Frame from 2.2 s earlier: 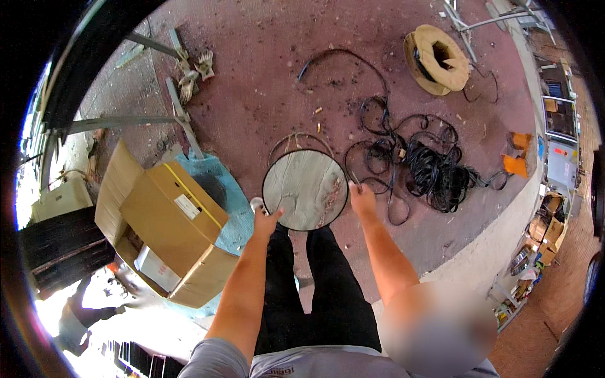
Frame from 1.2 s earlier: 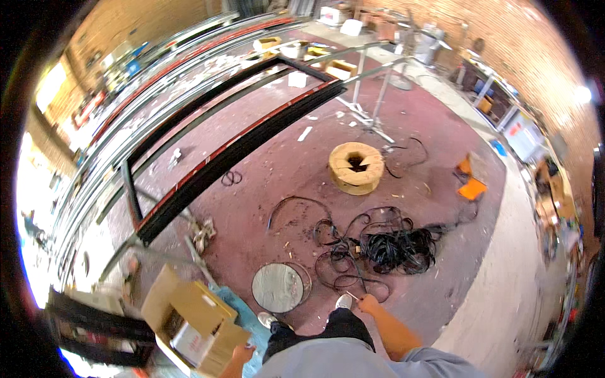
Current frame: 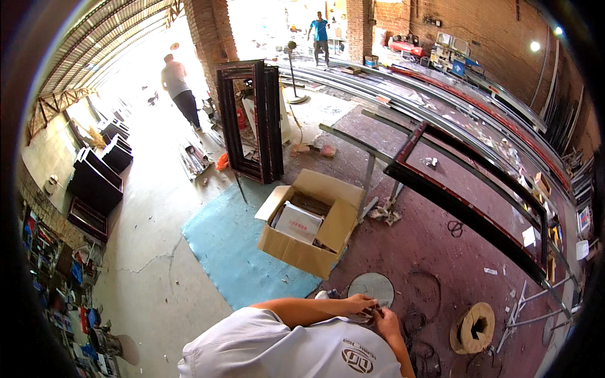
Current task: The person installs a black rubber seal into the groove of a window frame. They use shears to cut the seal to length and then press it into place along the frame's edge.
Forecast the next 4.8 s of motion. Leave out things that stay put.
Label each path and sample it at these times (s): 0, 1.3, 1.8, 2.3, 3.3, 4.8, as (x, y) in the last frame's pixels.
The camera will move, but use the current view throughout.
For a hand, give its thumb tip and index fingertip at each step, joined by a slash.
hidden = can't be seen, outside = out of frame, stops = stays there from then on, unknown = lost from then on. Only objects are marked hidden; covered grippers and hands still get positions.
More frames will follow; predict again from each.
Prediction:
left hand: (377, 299)/(377, 306) (302, 275)/(299, 273) (340, 299)/(335, 296) (389, 202)/(388, 201) (446, 301)/(474, 315) (310, 276)/(305, 274)
right hand: (375, 311)/(376, 313) (388, 317)/(391, 321) (424, 329)/(423, 331) (414, 319)/(413, 322) (401, 323)/(401, 326) (397, 332)/(397, 334)

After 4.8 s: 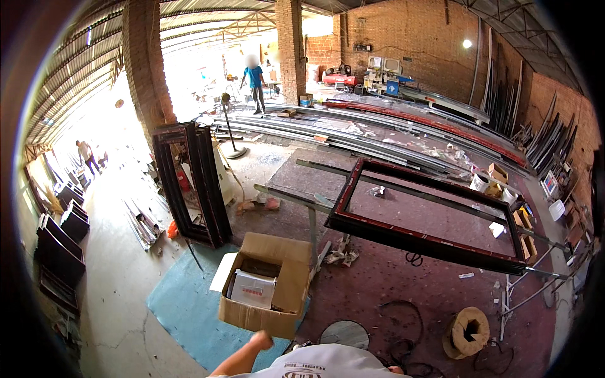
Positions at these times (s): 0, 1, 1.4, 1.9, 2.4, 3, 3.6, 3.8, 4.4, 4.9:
left hand: (274, 341)/(269, 339) (274, 361)/(271, 359) (284, 354)/(282, 352) (279, 358)/(276, 356) (280, 354)/(277, 352) (283, 347)/(280, 345) (271, 352)/(268, 351) (269, 347)/(266, 346) (283, 326)/(279, 327) (372, 313)/(366, 313)
right hand: (382, 367)/(383, 368) (380, 360)/(380, 360) (381, 363)/(381, 363) (379, 363)/(379, 363) (379, 362)/(379, 364) (386, 364)/(385, 365) outside outside outside (434, 324)/(431, 328)

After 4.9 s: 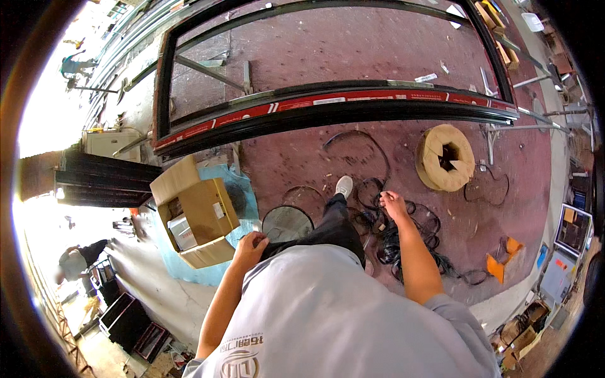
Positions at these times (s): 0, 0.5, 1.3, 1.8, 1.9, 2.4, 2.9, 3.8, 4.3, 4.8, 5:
round grey-topped stool: (287, 224) (287, 224) (288, 237) (291, 235) (292, 227) (301, 189) hidden hidden hidden hidden hidden
black window frame with red tape: (331, 107) (331, 107) (331, 107) (331, 107) (331, 107) (331, 107) (331, 107) (331, 107) (277, 86) (265, 109) (273, 112)
left hand: (267, 240)/(264, 238) (248, 212)/(245, 210) (246, 212)/(242, 210) (247, 207)/(244, 206) (249, 201)/(245, 199) (260, 168)/(260, 169) (264, 163)/(263, 161) (229, 151)/(227, 137) (202, 137)/(213, 122) (181, 155)/(194, 134) (179, 161)/(188, 137)
right hand: (382, 193)/(381, 194) (396, 218)/(394, 220) (294, 209)/(302, 207) (296, 210)/(305, 209) (299, 205)/(308, 204) (298, 169)/(306, 167) (292, 144)/(295, 141) (403, 154)/(404, 140) (351, 97)/(360, 92) (315, 107)/(329, 105) (306, 117)/(314, 111)

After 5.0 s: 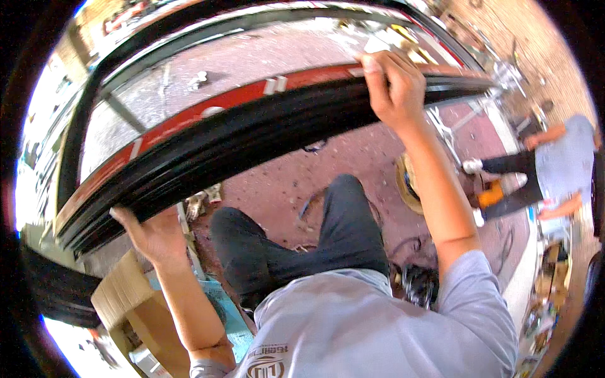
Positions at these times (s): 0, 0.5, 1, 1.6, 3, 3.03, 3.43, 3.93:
black window frame with red tape: (265, 123) (430, 82) stops
long black rubber seal strip: (416, 279) (416, 279) (416, 279) (468, 233) (474, 258) (475, 258) (487, 262) (454, 256)
left hand: (111, 214)/(126, 173) (225, 240)/(209, 227) (231, 227)/(218, 212) (247, 224)/(237, 210) (267, 205)/(252, 190) (270, 206)/(256, 191) (271, 208)/(259, 194) (245, 221)/(237, 208)
right hand: (368, 60)/(366, 63) (391, 213)/(395, 208) (377, 277)/(379, 278) (380, 268)/(382, 266) (363, 296)/(363, 300) (364, 295)/(365, 300) (365, 273)/(366, 278) (357, 289)/(357, 288)

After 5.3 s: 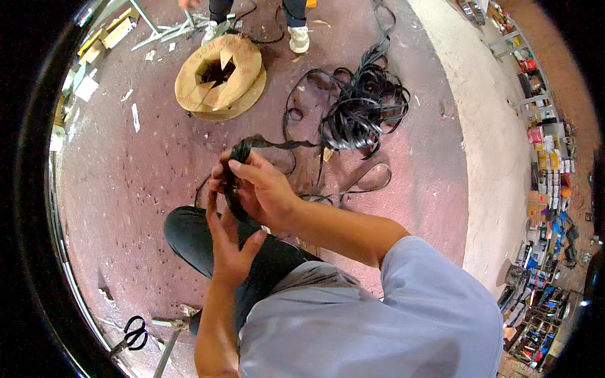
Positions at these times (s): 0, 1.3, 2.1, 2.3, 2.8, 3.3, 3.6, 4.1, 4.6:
long black rubber seal strip: (345, 123) (336, 165) (306, 162) (328, 149) (298, 149) (229, 212) (239, 194) (284, 166) (277, 177)
left hand: (251, 227)/(227, 196) (253, 259)/(283, 233) (139, 227)/(178, 228) (136, 226)/(185, 206) (168, 261)/(171, 257) (163, 236)/(167, 242) (183, 230)/(194, 231) (127, 254)/(136, 254) (207, 237)/(211, 237)
right hand: (234, 162)/(226, 159) (249, 130)/(241, 203) (231, 285)/(225, 280) (201, 260)/(213, 275) (433, 2)/outside (261, 144)/(256, 123) (240, 153)/(239, 140) outside/(423, 5) (241, 199)/(229, 180)

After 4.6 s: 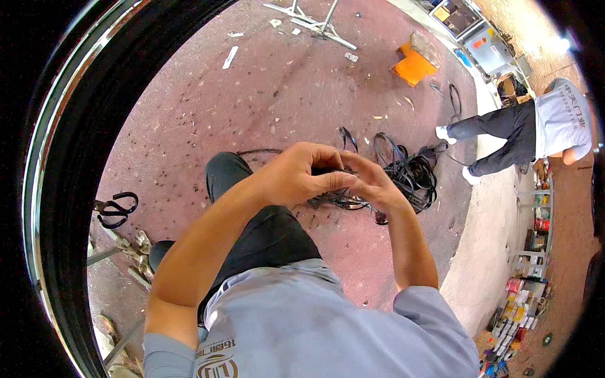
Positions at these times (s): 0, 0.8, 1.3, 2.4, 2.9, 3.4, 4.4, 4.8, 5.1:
long black rubber seal strip: (402, 177) (377, 185) (367, 182) (371, 182) (381, 183) (361, 176) (169, 231) (187, 246) (188, 245)
left hand: (345, 176)/(335, 179) (298, 152)/(292, 161) (314, 166)/(305, 170) (269, 128)/(267, 140) (222, 104)/(234, 102) (155, 178)/(160, 173) (165, 256)/(159, 247) (188, 254)/(183, 239) (191, 256)/(190, 244)
right hand: (353, 175)/(343, 159) (500, 115)/(492, 118) (414, 136)/(412, 125) (407, 165)/(413, 155) (327, 195)/(325, 192) (398, 159)/(400, 152) (191, 208)/(181, 199) (187, 248)/(188, 237) (184, 243)/(185, 232)

